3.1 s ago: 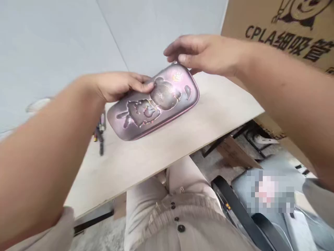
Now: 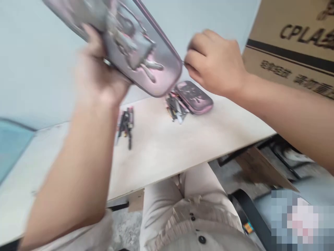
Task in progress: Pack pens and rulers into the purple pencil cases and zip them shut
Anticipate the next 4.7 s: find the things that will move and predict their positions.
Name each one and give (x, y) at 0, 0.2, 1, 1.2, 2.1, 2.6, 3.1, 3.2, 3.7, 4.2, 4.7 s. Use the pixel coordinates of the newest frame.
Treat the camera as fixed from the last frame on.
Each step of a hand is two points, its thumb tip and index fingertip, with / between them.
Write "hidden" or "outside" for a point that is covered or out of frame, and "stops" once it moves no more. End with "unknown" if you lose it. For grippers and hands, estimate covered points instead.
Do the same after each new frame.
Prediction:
shiny pink-purple pencil case: (123, 38) (115, 64) (95, 109) (104, 104) (136, 118) (143, 113) (155, 112) (153, 115) stops
thick pale pink marker: hidden hidden hidden hidden hidden hidden (111, 126) (111, 126) (113, 120) (115, 113) (144, 112)
left hand: (91, 35)/(119, 30) (108, 72)/(120, 73) (116, 113)/(111, 112) (116, 109)/(116, 108) (123, 107)/(134, 111) (126, 102)/(134, 105) (142, 121)/(139, 107) (142, 127)/(141, 112) (117, 122)/(114, 119) (121, 105)/(125, 114) (144, 103)/(152, 109)
right hand: (190, 57)/(185, 61) (176, 53)/(176, 58) (145, 118)/(145, 118) (155, 119)/(152, 117) (160, 115)/(157, 110) (167, 119)/(166, 119) (176, 113)/(172, 111) (166, 117)/(163, 112) (149, 122)/(149, 119) (124, 99)/(124, 100) (144, 102)/(147, 105)

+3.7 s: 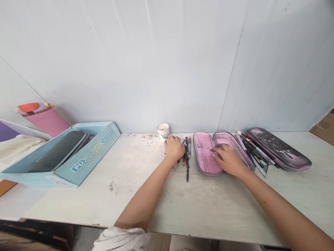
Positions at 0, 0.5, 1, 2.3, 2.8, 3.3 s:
thick pale pink marker: (189, 144) (200, 142) (226, 150) (151, 151) (158, 155) (184, 159)
left hand: (184, 144)/(180, 140) (203, 136)/(203, 144) (223, 140)/(232, 149) (145, 141)/(152, 141) (155, 143)/(161, 144) (189, 150)/(190, 149)
right hand: (214, 155)/(211, 150) (206, 132)/(202, 131) (223, 139)/(224, 142) (161, 159)/(162, 157) (183, 153)/(185, 149) (210, 139)/(209, 137)

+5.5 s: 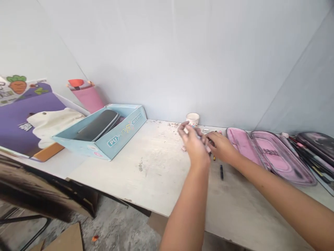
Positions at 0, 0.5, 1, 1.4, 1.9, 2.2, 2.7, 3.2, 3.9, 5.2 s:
thick pale pink marker: (196, 139) (200, 140) (200, 137) (236, 137) (253, 149) (259, 150) (255, 149) (245, 147) (232, 145) (287, 141)
pink marker cap: hidden hidden hidden hidden (312, 139) (300, 145) (290, 145) hidden hidden hidden
left hand: (186, 125)/(187, 124) (190, 127)/(192, 126) (191, 122)/(192, 124) (246, 133)/(244, 132) (267, 152)/(264, 149) (268, 154)/(263, 148) (262, 154)/(253, 143) unknown

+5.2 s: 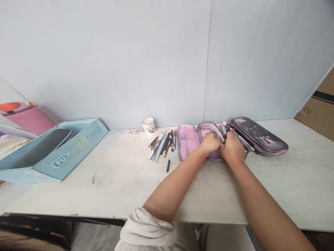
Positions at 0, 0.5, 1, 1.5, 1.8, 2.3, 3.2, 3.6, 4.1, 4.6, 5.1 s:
thick pale pink marker: (219, 134) (218, 138) (217, 142) stops
black pen: (164, 144) hidden hidden hidden hidden (191, 139) (223, 138) (222, 142) (221, 147) stops
clear pen with pink end: (175, 139) (175, 139) (175, 139) (175, 139) (175, 139) (175, 139) (175, 139) (175, 139) (175, 139) (175, 139) (162, 140)
left hand: (219, 136)/(220, 134) (175, 143)/(177, 141) (168, 147)/(164, 146) (162, 147)/(160, 146) (160, 147)/(159, 146) (189, 140)/(190, 147) (217, 145)/(218, 144) (175, 143)/(179, 142) (158, 146)/(162, 145) (163, 149)/(166, 149) (157, 141)/(163, 144)
right hand: (220, 138)/(224, 137) (208, 146)/(211, 143) (170, 146)/(172, 144) (170, 146)/(172, 145) (173, 148)/(174, 148) (198, 134)/(197, 130) (224, 137)/(224, 129) (213, 139)/(212, 135) (172, 141)/(175, 138) (172, 142)/(178, 139) (161, 152)/(163, 148)

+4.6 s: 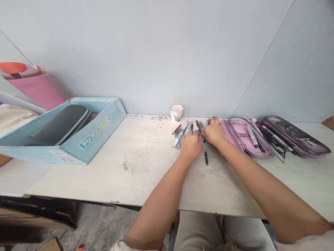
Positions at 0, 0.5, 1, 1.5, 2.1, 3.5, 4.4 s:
clear pen with pink end: (202, 130) (193, 128) (215, 146) (215, 130) (209, 129) (216, 134) (201, 131)
black pen cap: (206, 158) (206, 158) (206, 158) (206, 158) (206, 158) hidden (200, 124)
left hand: (200, 137)/(201, 137) (199, 127)/(203, 131) (230, 127)/(232, 133) (214, 123)/(213, 124) (198, 127)/(194, 131) (213, 139)/(214, 137) (204, 134)/(204, 128)
right hand: (203, 131)/(207, 129) (205, 139)/(204, 136) (248, 123)/(247, 121) (234, 132)/(228, 136) (219, 128)/(215, 127) unknown

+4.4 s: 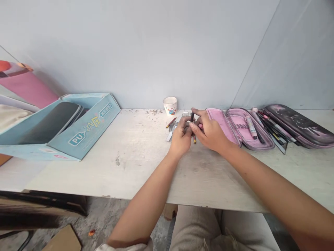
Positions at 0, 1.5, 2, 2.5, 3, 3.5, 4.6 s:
clear pen with pink end: (194, 124) (225, 126) (230, 128) (226, 131) (228, 128) (228, 131) (231, 127)
left hand: (195, 128)/(195, 121) (212, 132)/(216, 128) (216, 134)/(220, 129) (217, 134)/(220, 129) (216, 134)/(220, 128) (216, 135)/(220, 129) (226, 131)/(224, 124)
right hand: (192, 126)/(191, 111) (241, 123)/(233, 124) (241, 127)/(236, 126) (240, 127)/(237, 134) (239, 130)/(234, 129) (241, 128)/(238, 134) (245, 124)/(239, 127)

